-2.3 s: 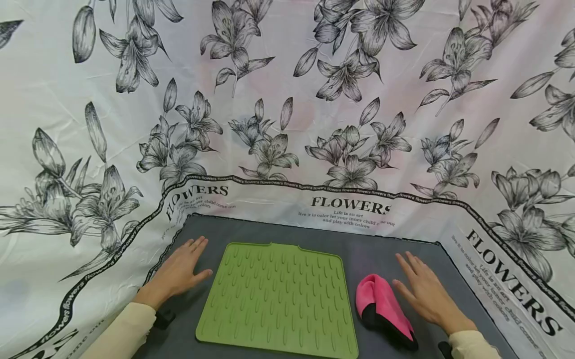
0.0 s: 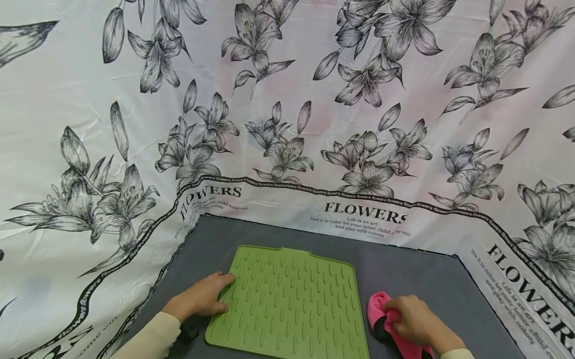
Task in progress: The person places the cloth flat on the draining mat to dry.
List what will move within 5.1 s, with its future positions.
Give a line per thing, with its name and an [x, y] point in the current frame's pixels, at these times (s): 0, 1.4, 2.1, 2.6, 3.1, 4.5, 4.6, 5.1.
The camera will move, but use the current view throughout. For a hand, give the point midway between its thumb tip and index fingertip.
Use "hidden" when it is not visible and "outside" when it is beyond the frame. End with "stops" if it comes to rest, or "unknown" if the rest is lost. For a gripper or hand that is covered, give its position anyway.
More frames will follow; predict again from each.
pink cloth with black trim: [394, 323] [347, 279] [304, 284] [290, 294] stops
right hand: [391, 317] [345, 269] [302, 270] [290, 284] [290, 282] [310, 283] [308, 288] [301, 298]

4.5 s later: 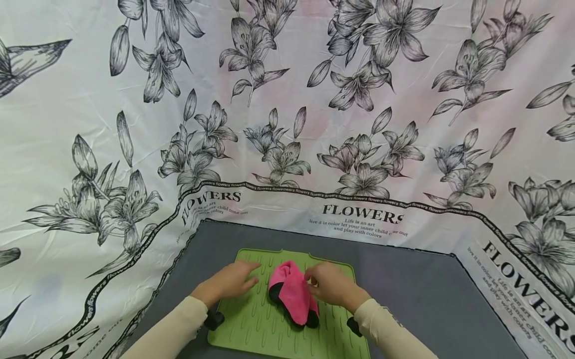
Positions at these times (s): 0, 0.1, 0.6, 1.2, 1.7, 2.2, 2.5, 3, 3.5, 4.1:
pink cloth with black trim: [293, 293] [294, 292] [291, 293] [289, 285] [289, 272] [289, 274] [288, 288] [289, 288] [293, 290] [297, 293]
left hand: [266, 271] [270, 272] [282, 285] [278, 279] [267, 259] [266, 263] [266, 282] [264, 272] [278, 280] [286, 287]
right hand: [309, 283] [308, 287] [301, 298] [309, 287] [325, 273] [325, 274] [320, 287] [322, 283] stops

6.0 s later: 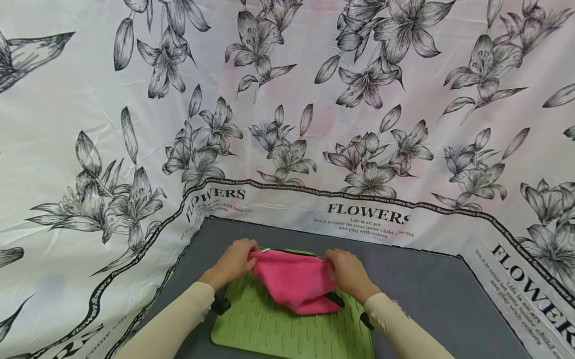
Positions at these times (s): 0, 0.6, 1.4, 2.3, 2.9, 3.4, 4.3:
pink cloth with black trim: [295, 282] [295, 285] [294, 284] [293, 283] [300, 284] [301, 281] [298, 299]
left hand: [263, 257] [271, 256] [262, 261] [257, 286] [284, 285] [283, 276] [277, 277]
right hand: [329, 264] [321, 267] [326, 269] [332, 295] [318, 302] [322, 301] [328, 308]

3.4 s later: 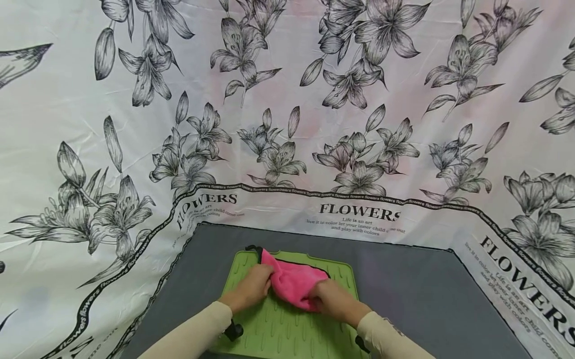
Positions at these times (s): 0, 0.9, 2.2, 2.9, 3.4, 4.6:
pink cloth with black trim: [295, 282] [292, 300] [291, 292] [285, 300] [279, 315] [276, 317]
left hand: [277, 278] [271, 279] [288, 296] [275, 286] [267, 324] [252, 280]
right hand: [316, 301] [322, 308] [311, 321] [318, 308] [315, 342] [308, 287]

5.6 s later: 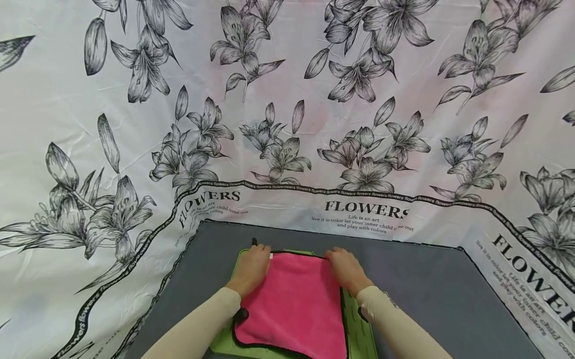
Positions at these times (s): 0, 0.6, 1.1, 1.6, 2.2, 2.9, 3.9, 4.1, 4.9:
left hand: [275, 257] [274, 267] [268, 268] [261, 290] [255, 330] [254, 333] [264, 279] [266, 271] [265, 267]
right hand: [331, 262] [327, 273] [329, 277] [327, 288] [329, 317] [328, 336] [336, 290] [337, 281] [334, 274]

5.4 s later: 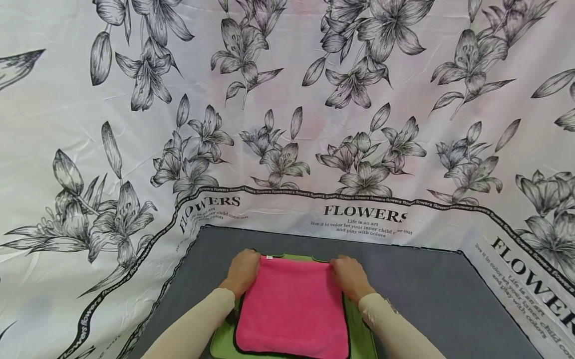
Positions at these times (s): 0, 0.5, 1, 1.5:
left hand: [264, 263] [267, 268] [268, 282] [260, 333]
right hand: [336, 270] [335, 274] [331, 285] [332, 336]

